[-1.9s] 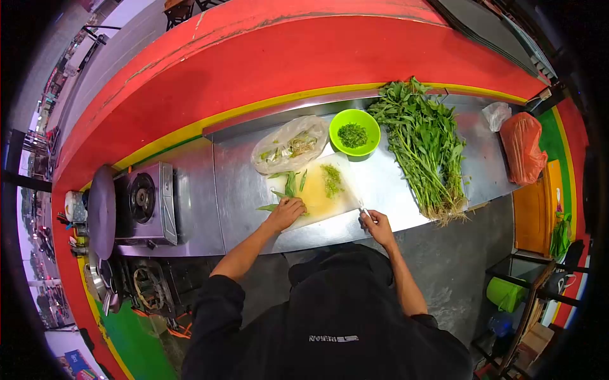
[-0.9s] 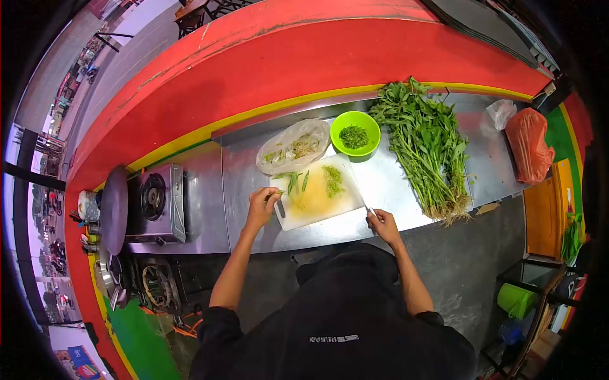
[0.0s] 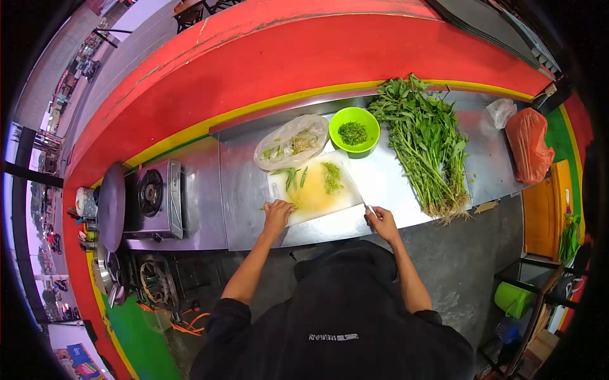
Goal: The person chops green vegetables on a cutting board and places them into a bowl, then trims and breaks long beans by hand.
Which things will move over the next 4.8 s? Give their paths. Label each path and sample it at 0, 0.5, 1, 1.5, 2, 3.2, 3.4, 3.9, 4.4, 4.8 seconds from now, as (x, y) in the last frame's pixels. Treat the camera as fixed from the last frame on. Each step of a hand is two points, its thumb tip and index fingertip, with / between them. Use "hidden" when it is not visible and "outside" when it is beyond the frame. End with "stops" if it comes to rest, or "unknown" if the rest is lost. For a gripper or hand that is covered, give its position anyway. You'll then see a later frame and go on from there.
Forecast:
kitchen knife: (363, 199) (337, 202) (330, 203) (330, 203) (328, 200) stops
small bunch of green leaves: (282, 207) (283, 208) (281, 210) (281, 210) (280, 213) (303, 225) (309, 227) (309, 229) (310, 238) (300, 236)
left hand: (293, 207)/(294, 204) (294, 204)/(293, 201) (291, 208)/(291, 204) (289, 206)/(289, 203) (287, 206)/(286, 203) (297, 203)/(299, 200) (302, 203)/(304, 201) (305, 211)/(309, 210) (307, 221)/(310, 223) (300, 217)/(304, 217)
right hand: (367, 210)/(365, 212) (353, 219)/(355, 214) (345, 220)/(349, 216) (345, 219)/(350, 213) (341, 215)/(348, 211) (311, 206)/(312, 205) (305, 210)/(308, 209) (307, 216)/(311, 216) (308, 224)/(312, 226) (302, 222)/(306, 223)

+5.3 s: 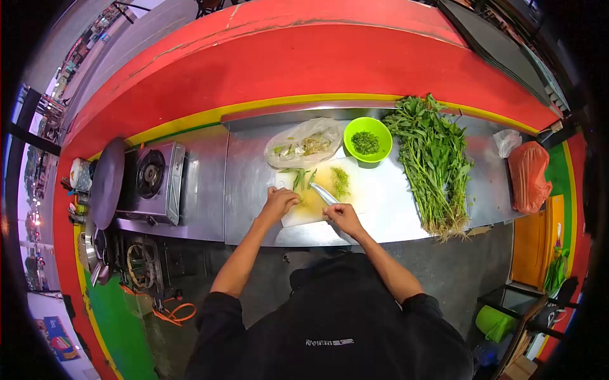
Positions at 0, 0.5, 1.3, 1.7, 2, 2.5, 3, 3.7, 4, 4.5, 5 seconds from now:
small bunch of green leaves: (291, 197) (289, 195) (285, 195) (285, 196) (287, 195) (286, 207) (286, 208) (288, 203) (298, 204) (310, 218) (313, 219)
left hand: (297, 199)/(297, 198) (295, 204)/(301, 203) (301, 204)/(305, 200) (302, 203)/(306, 200) (298, 194)/(299, 190) (290, 187)/(292, 186) (289, 185)/(289, 182) (296, 195)/(297, 190) (303, 199)/(305, 194) (312, 190)/(315, 189) (313, 188)/(318, 192)
right hand: (324, 208)/(325, 214) (330, 207)/(331, 214) (332, 209)/(332, 215) (328, 210)/(329, 218) (329, 210)/(330, 218) (302, 201)/(311, 199) (307, 196)/(309, 197) (312, 204)/(314, 203) (312, 202)/(311, 203) (315, 194)/(315, 192) (318, 193)/(321, 185)

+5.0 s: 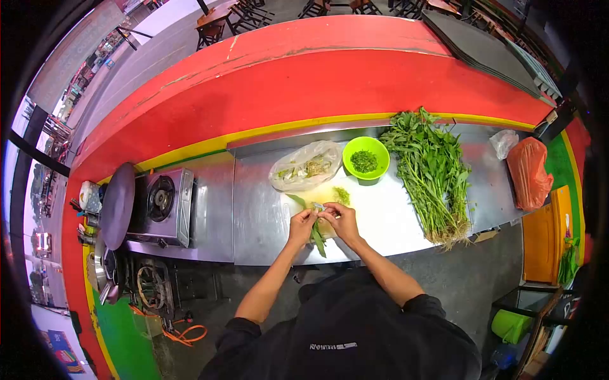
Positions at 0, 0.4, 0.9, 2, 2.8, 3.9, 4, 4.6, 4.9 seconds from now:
small bunch of green leaves: (317, 237) (316, 240) (311, 248) (311, 252) (292, 259) (287, 230) (288, 230) (301, 217) (302, 215)
left hand: (316, 207)/(320, 210) (318, 212)/(323, 214) (321, 224)/(327, 226) (320, 228)/(327, 233) (305, 233)/(309, 235) (295, 223)/(297, 221) (297, 223)/(298, 221) (306, 212)/(307, 203) (308, 210)/(308, 203)
right hand: (320, 211)/(323, 204) (321, 215)/(322, 210) (323, 227)/(318, 211) (327, 233)/(324, 230) (309, 231)/(308, 229) (316, 218)/(317, 219) (315, 218)/(316, 218) (311, 206)/(310, 211) (315, 210)/(311, 211)

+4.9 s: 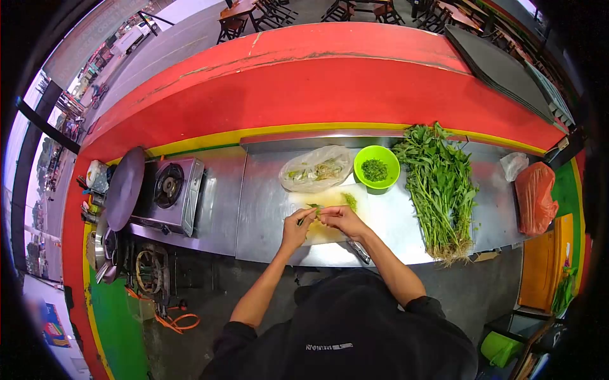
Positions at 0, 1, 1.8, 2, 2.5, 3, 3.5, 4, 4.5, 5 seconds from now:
small bunch of green leaves: (308, 217) (315, 239) (312, 233) (312, 236) (310, 235) (313, 246) (310, 246) stops
left hand: (315, 213)/(316, 206) (318, 213)/(320, 208) (318, 229)/(319, 222) (319, 234)/(319, 228) (318, 232)/(318, 224) (316, 229)/(319, 228) (315, 227)/(316, 225) (315, 228)/(317, 226) (315, 232)/(317, 230) (303, 223)/(306, 223)
right hand: (321, 214)/(318, 214) (324, 213)/(323, 211) (321, 222)/(320, 223) (322, 227)/(321, 229) (324, 228)/(322, 224) (324, 230)/(321, 227) (322, 234)/(320, 229) (322, 232)/(321, 227) (322, 234)/(321, 230) (322, 236)/(320, 232)

